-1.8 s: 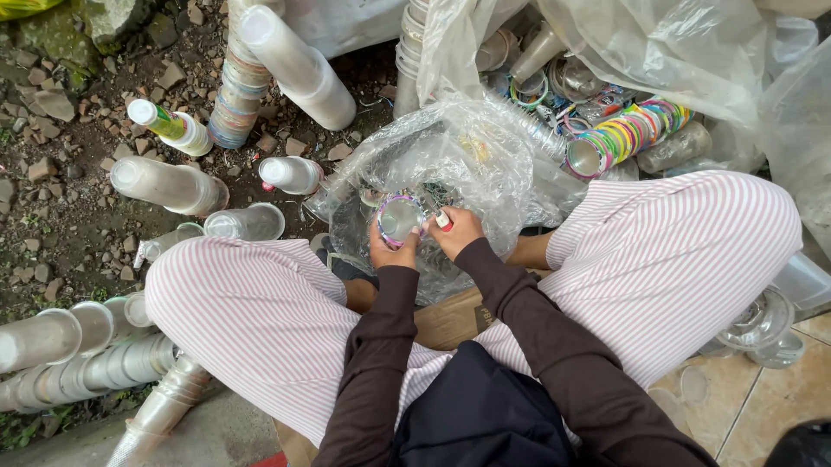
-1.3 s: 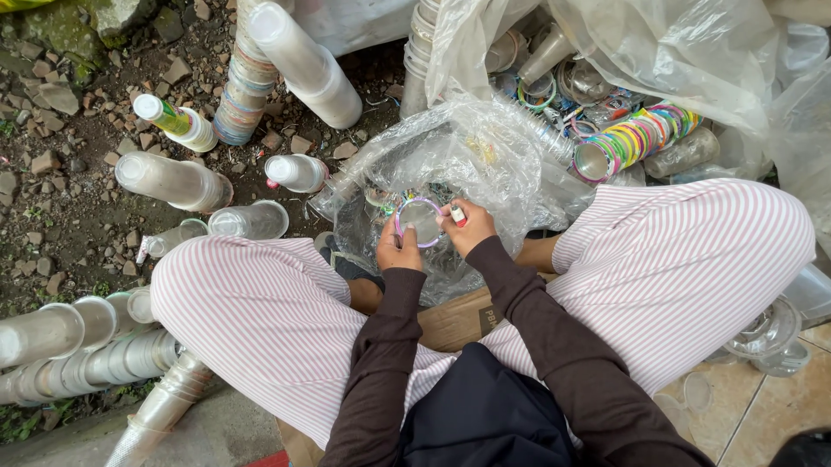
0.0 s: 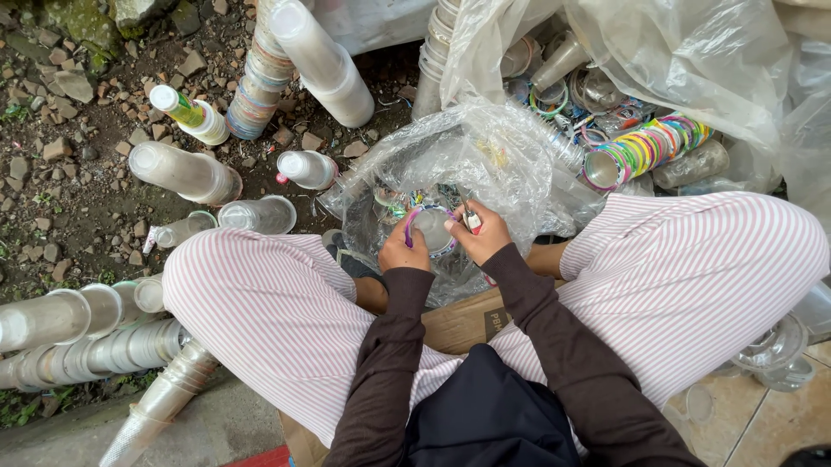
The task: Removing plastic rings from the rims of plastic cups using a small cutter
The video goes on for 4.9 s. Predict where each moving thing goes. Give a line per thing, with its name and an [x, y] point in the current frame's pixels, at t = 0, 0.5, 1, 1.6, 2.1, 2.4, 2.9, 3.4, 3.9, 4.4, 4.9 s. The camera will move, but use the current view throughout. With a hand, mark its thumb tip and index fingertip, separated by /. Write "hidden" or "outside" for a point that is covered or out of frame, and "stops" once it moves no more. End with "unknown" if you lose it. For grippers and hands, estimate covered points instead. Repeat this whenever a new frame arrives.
clear plastic cup with purple rim: [430, 228] [432, 212] [432, 221] [430, 217] [431, 220] [430, 223] [434, 224] [431, 225] [425, 227] [407, 216] [391, 209]
red, white and blue cutter: [474, 226] [483, 219] [481, 219] [478, 225] [464, 249] [473, 247] [472, 254] [473, 250] [468, 237] [459, 241] [484, 255]
left hand: [415, 232]/[416, 212] [417, 214]/[445, 231] [417, 224]/[435, 243] [418, 228]/[390, 209] [415, 225]/[414, 202] [418, 225]/[423, 205] [416, 224]/[424, 202] [415, 230]/[427, 206] [409, 224]/[412, 209] [425, 222]/[426, 226] [414, 225]/[411, 228]
right hand: [450, 227]/[455, 224] [459, 212]/[463, 209] [455, 216]/[462, 218] [451, 222]/[458, 221] [441, 233]/[441, 195] [437, 231]/[432, 204] [458, 211]/[444, 194] [453, 218]/[439, 203] [451, 228]/[441, 205] [443, 230]/[433, 225] [438, 244]/[433, 227]

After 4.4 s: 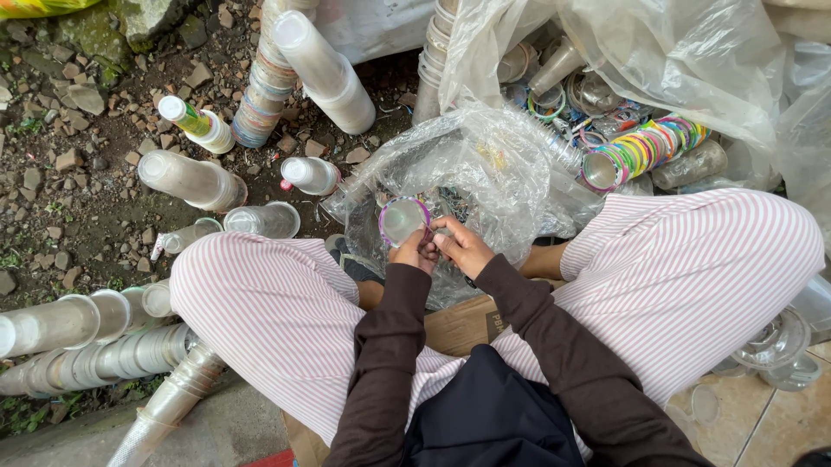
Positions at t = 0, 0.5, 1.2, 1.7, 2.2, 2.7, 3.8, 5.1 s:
clear plastic cup with purple rim: [404, 221] [388, 213] [396, 218] [392, 215] [404, 219] [412, 219] [429, 217] [407, 216]
red, white and blue cutter: [454, 244] [479, 257] [485, 244] [459, 242] [481, 247] [466, 219] [473, 226] [449, 238]
left hand: [422, 226]/[423, 230] [411, 229]/[408, 232] [414, 242]/[413, 244] [410, 237]/[408, 242] [423, 240]/[415, 244] [422, 241]/[416, 246] [397, 220]/[408, 215] [406, 231]/[363, 205]
right hand: [439, 233]/[429, 228] [433, 247]/[428, 230] [439, 237]/[433, 221] [438, 245]/[431, 222] [441, 236]/[434, 218] [440, 225]/[444, 216] [451, 219]/[461, 228] [434, 239]/[437, 229]

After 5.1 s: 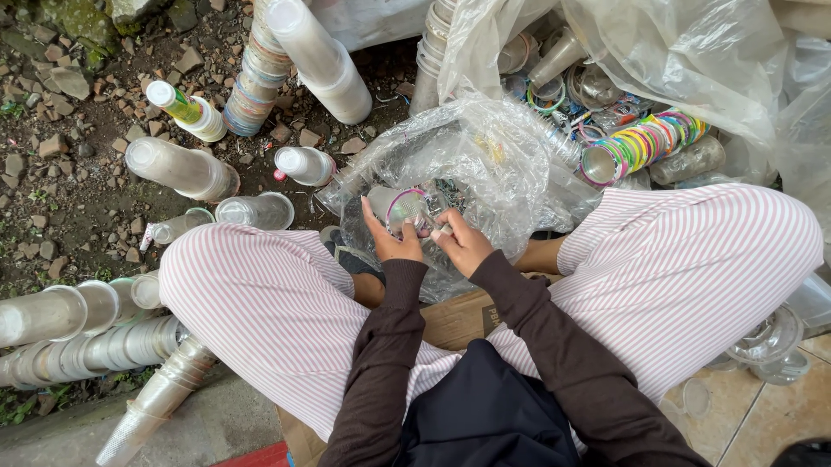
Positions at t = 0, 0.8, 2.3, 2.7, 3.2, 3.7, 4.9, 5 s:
clear plastic cup with purple rim: [406, 211] [406, 221] [398, 208] [400, 209] [402, 220] [398, 204] [394, 249] [396, 243]
red, white and blue cutter: [449, 235] [489, 237] [470, 240] [485, 235] [490, 232] [479, 242] [514, 216] [496, 220]
left hand: [406, 227]/[363, 200] [400, 232]/[399, 206] [417, 221]/[416, 220] [418, 229]/[417, 230] [417, 241]/[414, 246] [407, 229]/[403, 239] [395, 257]/[387, 250] [393, 252]/[381, 245]
right hand: [434, 235]/[437, 225] [443, 237]/[449, 223] [433, 240]/[438, 212] [440, 234]/[452, 216] [446, 232]/[454, 216] [435, 242]/[445, 226] [462, 214]/[476, 195] [456, 213]/[472, 194]

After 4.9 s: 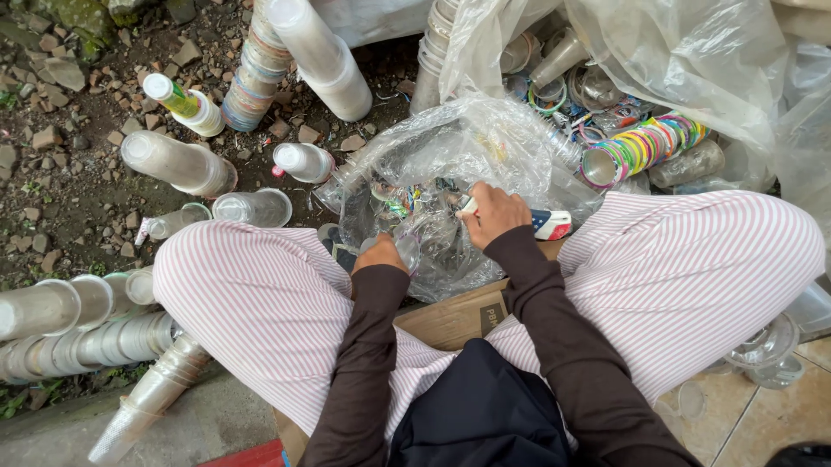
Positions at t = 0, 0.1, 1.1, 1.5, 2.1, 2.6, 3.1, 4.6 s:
clear plastic cup with purple rim: [393, 249] [396, 243] [237, 318] [265, 328] hidden hidden hidden hidden
red, white and blue cutter: [514, 218] [497, 221] [562, 216] [728, 84] [631, 163] [638, 176] [610, 111] [481, 256]
clear plastic cup with purple rim: [599, 166] [599, 166] [599, 166] [599, 166] [568, 158] [580, 163] [567, 127] [393, 204]
left hand: [394, 257]/[386, 250] [393, 252]/[381, 244] [241, 314]/[202, 316] [274, 334]/[251, 324] [216, 324]/[178, 325] [223, 313]/[184, 302] [357, 291]/[322, 251] [424, 219]/[413, 214]
right hand: [463, 215]/[477, 196] [457, 213]/[473, 195] [565, 170]/[565, 169] outside [583, 153]/[577, 140] [593, 142]/[596, 142] [588, 116]/[600, 82] [456, 232]/[461, 216]

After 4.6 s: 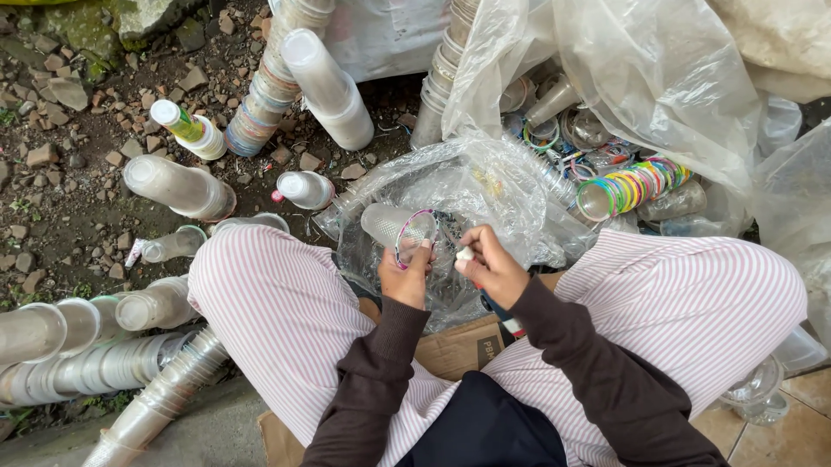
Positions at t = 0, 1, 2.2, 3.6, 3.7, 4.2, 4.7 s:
red, white and blue cutter: [483, 285] [475, 278] [478, 250] [464, 262] [471, 255] [493, 260] [477, 275]
clear plastic cup with purple rim: [397, 230] [399, 237] [427, 234] [418, 235] [421, 236] [428, 218] [405, 217]
left hand: [427, 245]/[416, 240] [410, 251]/[410, 244] [438, 242]/[437, 259] [436, 235]/[435, 259] [440, 237]/[437, 263] [432, 241]/[428, 251] [428, 238]/[424, 240]
right hand: [460, 261]/[465, 245] [442, 280]/[443, 264] [450, 242]/[462, 247] [436, 263]/[446, 254] [443, 255]/[454, 252] [454, 254]/[450, 243] [452, 258]/[447, 223]

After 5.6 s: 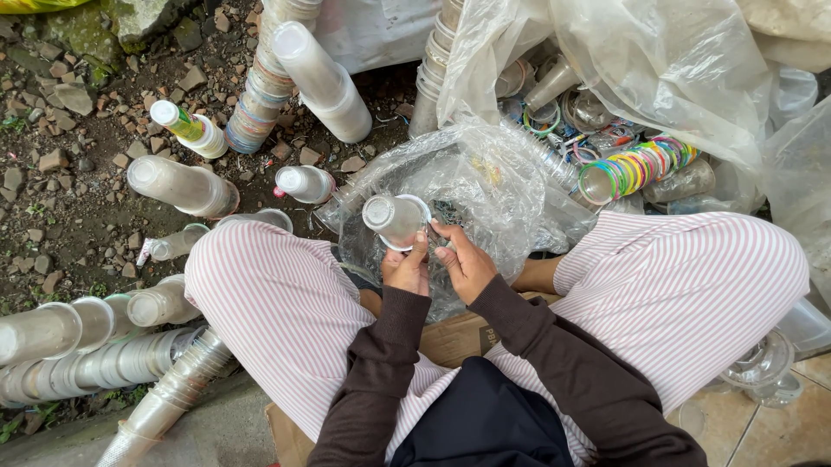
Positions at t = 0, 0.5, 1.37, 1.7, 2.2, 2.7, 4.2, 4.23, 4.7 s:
red, white and blue cutter: [454, 252] [453, 249] [454, 238] [461, 230] [459, 258] [451, 245] [445, 239] [445, 238] [467, 252]
left hand: [424, 238]/[409, 225] [425, 235]/[409, 222] [426, 237]/[417, 228] [426, 237]/[421, 235] [420, 225]/[409, 239] [417, 228]/[405, 236] [428, 233]/[420, 237] [428, 233]/[419, 237] [419, 243]/[411, 248]
right hand: [439, 247]/[432, 225] [440, 245]/[435, 215] [446, 234]/[439, 209] [452, 223]/[451, 211] [433, 255]/[444, 243] [439, 243]/[446, 236] [438, 238]/[445, 234] [438, 238]/[445, 234] [434, 243]/[442, 234]

